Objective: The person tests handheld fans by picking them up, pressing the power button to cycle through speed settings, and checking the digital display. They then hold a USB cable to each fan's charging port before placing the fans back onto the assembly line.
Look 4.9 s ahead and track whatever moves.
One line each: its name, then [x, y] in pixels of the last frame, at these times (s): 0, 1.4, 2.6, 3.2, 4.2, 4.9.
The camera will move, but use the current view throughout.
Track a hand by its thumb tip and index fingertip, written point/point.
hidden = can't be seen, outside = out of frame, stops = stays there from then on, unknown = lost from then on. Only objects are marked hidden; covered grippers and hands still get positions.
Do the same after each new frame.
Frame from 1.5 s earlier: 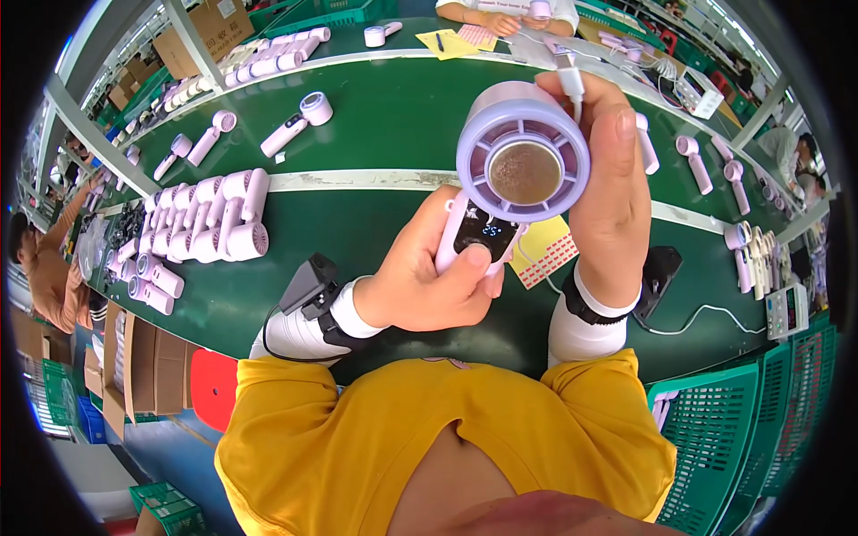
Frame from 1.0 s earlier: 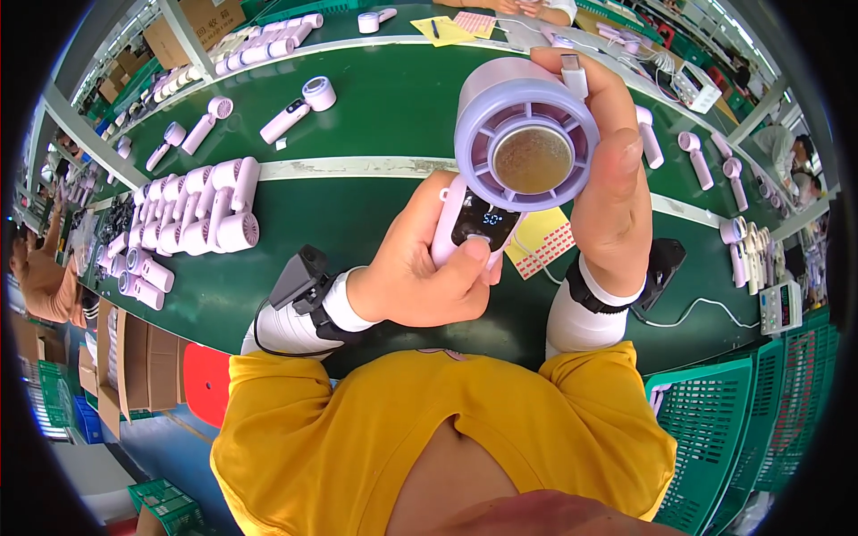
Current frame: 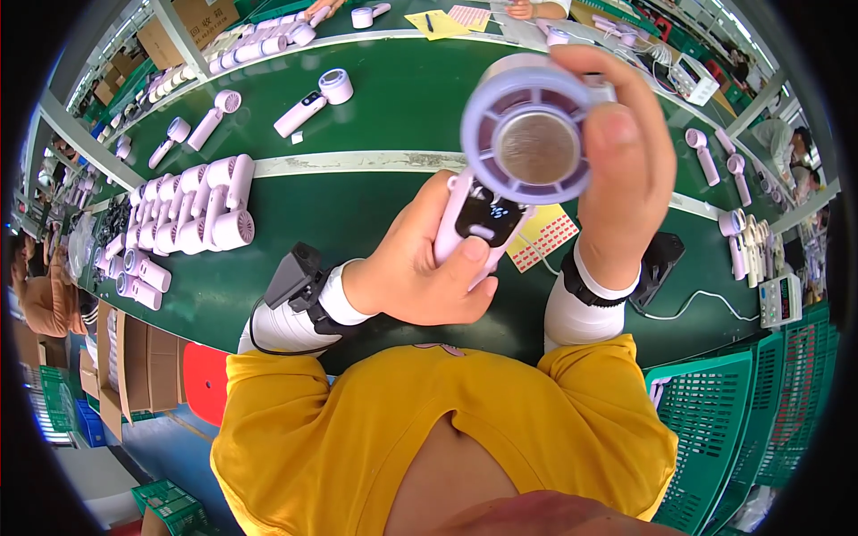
lilac handheld fan: [504, 181] [328, 170] [463, 224] [381, 177] outside [483, 66]
white USB cable: [598, 91] [601, 112] [514, 214] [487, 194] [695, 171] [805, 279]
left hand: [463, 254]/[474, 183] [296, 334]/[398, 228] [423, 234]/[473, 156] [446, 256]/[436, 129] [222, 350]/[244, 301] [477, 97]/[460, 82]
right hand: [622, 112]/[565, 57] [657, 93]/[596, 58] [539, 213]/[533, 240] [492, 197]/[505, 221] [733, 180]/[689, 149] [816, 303]/[782, 273]

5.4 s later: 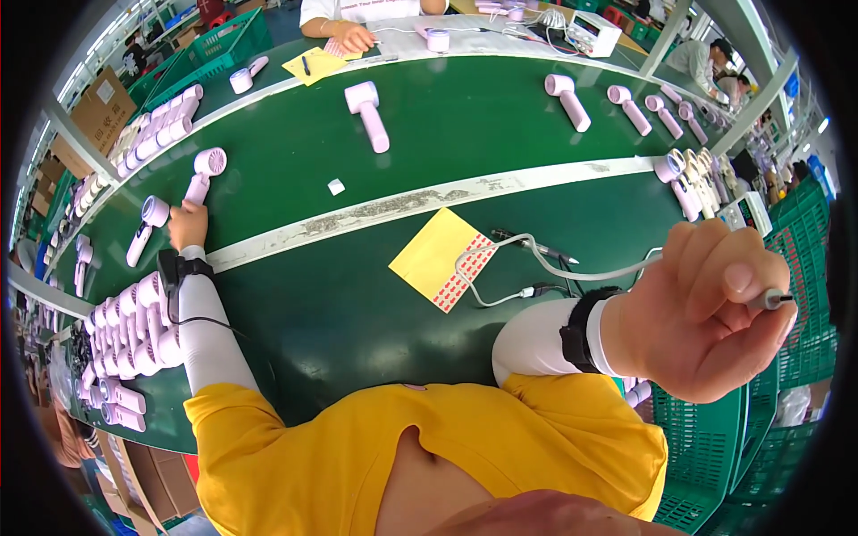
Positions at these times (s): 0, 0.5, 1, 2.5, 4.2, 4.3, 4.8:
lilac handheld fan: [201, 181] [195, 194] [278, 237] [355, 262] [314, 328] [332, 268] [271, 263]
white USB cable: [770, 300] [745, 298] [391, 250] [405, 389] [282, 210] [353, 196] [331, 177]
left hand: [190, 202]/[185, 208] [269, 174]/[269, 161] [326, 250]/[270, 197] [377, 338]/[362, 258] [371, 296]/[352, 238] [387, 309]/[362, 256] [195, 434]/[289, 385]
right hand: [785, 319]/[741, 282] [765, 314]/[709, 269] [386, 172]/[389, 90] [397, 203]/[340, 104] [284, 253]/[288, 184] [311, 300]/[343, 126] [333, 277]/[339, 133]

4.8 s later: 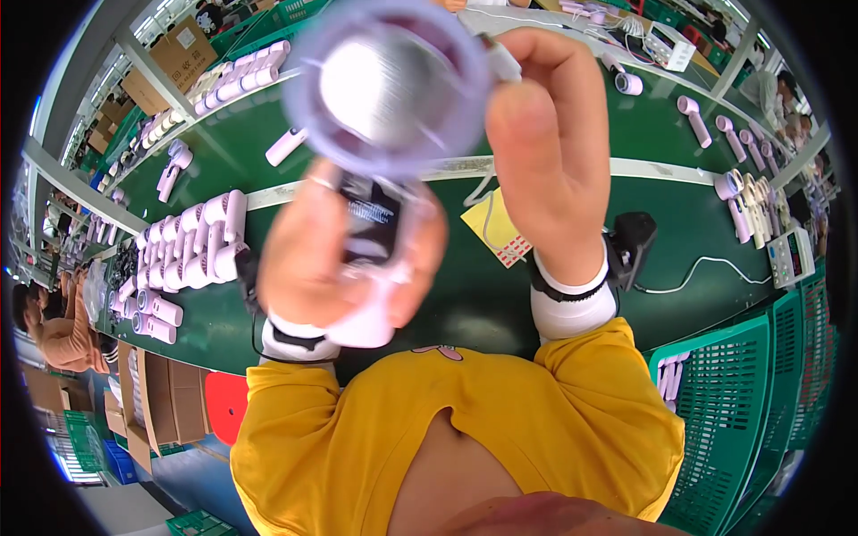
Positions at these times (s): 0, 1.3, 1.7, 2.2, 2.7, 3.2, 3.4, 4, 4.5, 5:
lilac handheld fan: [375, 174] [220, 168] [300, 164] [297, 138] [238, 498] [371, 79] [388, 63] [384, 100] stops
white USB cable: [503, 62] [347, 174] [367, 180] [388, 150] [712, 121] [804, 207] [801, 207] [746, 148] [342, 308] [347, 278]
left hand: [312, 234]/[411, 227] [312, 169]/[339, 108] [334, 168]/[384, 113] [390, 184]/[378, 96] [140, 447]/[127, 338] [367, 109]/[365, 93] [399, 97]/[386, 90] [342, 164]/[338, 154] [360, 175]/[362, 170] [367, 166]/[359, 138]
right hand: [509, 102]/[498, 49] [417, 171]/[430, 186] [418, 186]/[443, 205] [431, 160]/[443, 179] [711, 119]/[687, 110] [809, 226]/[790, 193] [811, 228]/[788, 197] [762, 161]/[711, 130] [364, 298]/[376, 293] [363, 278]/[376, 283]

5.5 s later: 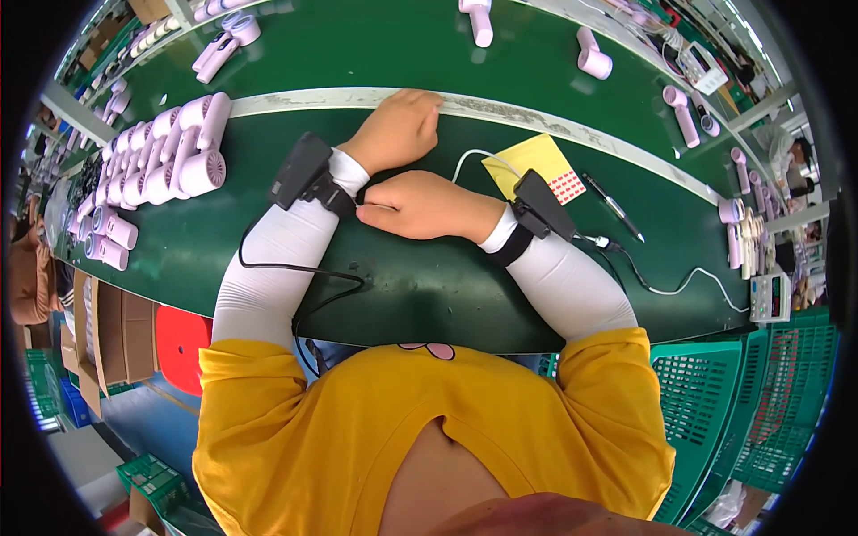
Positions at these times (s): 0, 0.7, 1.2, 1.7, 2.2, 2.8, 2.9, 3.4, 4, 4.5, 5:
white USB cable: [362, 206] [374, 230] stops
left hand: [434, 114]/[437, 102] [418, 107]/[426, 98] [427, 76]/[423, 72] [488, 205]/[481, 185] [487, 220]/[477, 200] [489, 208]/[481, 195] [483, 207]/[481, 201] [472, 210]/[473, 209] [473, 188]/[458, 183] [412, 77]/[406, 75] [418, 86]/[417, 88]
right hand: [363, 216]/[382, 219] [382, 162]/[393, 139] [442, 103]/[452, 90] [440, 109]/[451, 97] [448, 111]/[452, 105] [446, 110]/[449, 105] [447, 111]/[450, 106] [456, 108]/[459, 106] [438, 100]/[453, 83] [446, 99]/[464, 90] [443, 92]/[458, 90]

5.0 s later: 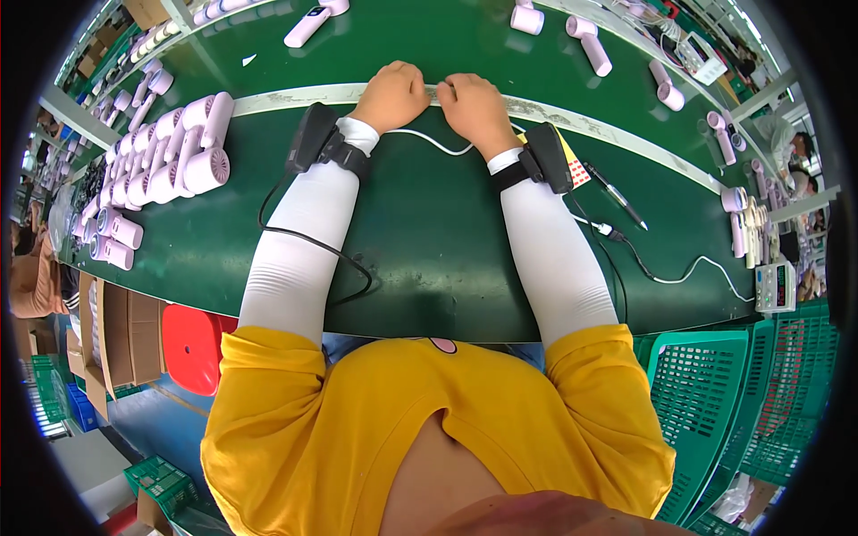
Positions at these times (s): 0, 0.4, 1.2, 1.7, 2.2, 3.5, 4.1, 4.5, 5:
lilac handheld fan: [315, 20] [315, 20] [315, 20] [315, 20] outside [577, 82] [606, 154] [644, 160] [587, 209]
white USB cable: [399, 131] [399, 131] [375, 151] [375, 186] [367, 198] [751, 36] [748, 77] [802, 154] [577, 27]
left hand: [417, 80]/[415, 82] [421, 79]/[420, 82] [364, 151]/[358, 151] [326, 46]/[318, 50] [389, 24]/[394, 20] [518, 226]/[537, 78] [520, 266]/[561, 142] [546, 238]/[533, 158] [525, 237]/[558, 151]
right hand: [442, 85]/[457, 83] [486, 60]/[465, 70] [378, 156]/[382, 152] [391, 189]/[390, 182] [387, 196]/[383, 194] [801, 149]/[720, 16] [801, 171]/[690, 4] [822, 231]/[762, 47] [636, 63]/[554, 47]

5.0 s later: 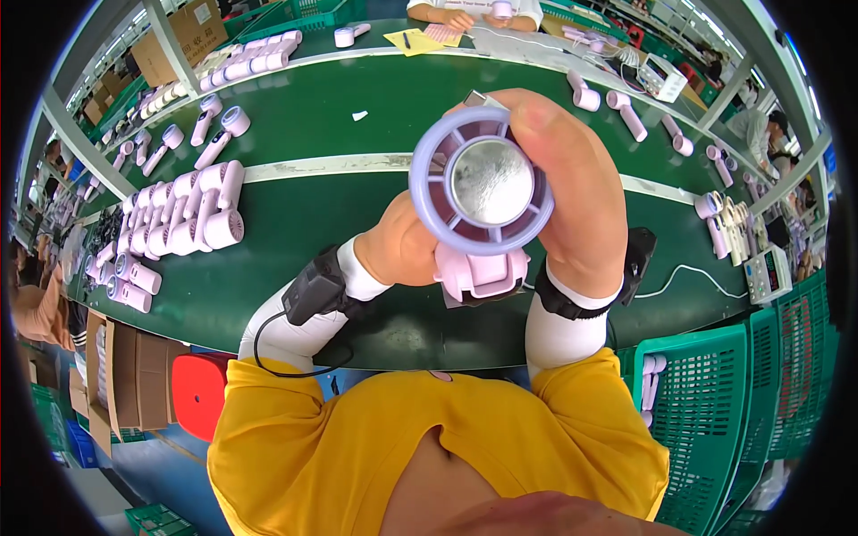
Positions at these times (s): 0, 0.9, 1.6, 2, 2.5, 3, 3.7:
lilac handheld fan: [480, 217] [225, 430] [195, 444] [373, 85] [429, 126] [409, 103] [93, 261]
white USB cable: [485, 102] [547, 96] [487, 111] [496, 120] [480, 185] [457, 134] [611, 114]
left hand: [485, 264]/[500, 193] [281, 441]/[292, 327] outside/[278, 484] [355, 142]/[380, 97] [392, 209]/[452, 126] [400, 177]/[400, 77] [165, 348]/[163, 220]
right hand: [513, 120]/[471, 121] [548, 122]/[553, 90] [503, 134]/[502, 117] [514, 134]/[504, 132] [503, 182]/[509, 181] [462, 139]/[469, 153] [621, 106]/[607, 113]

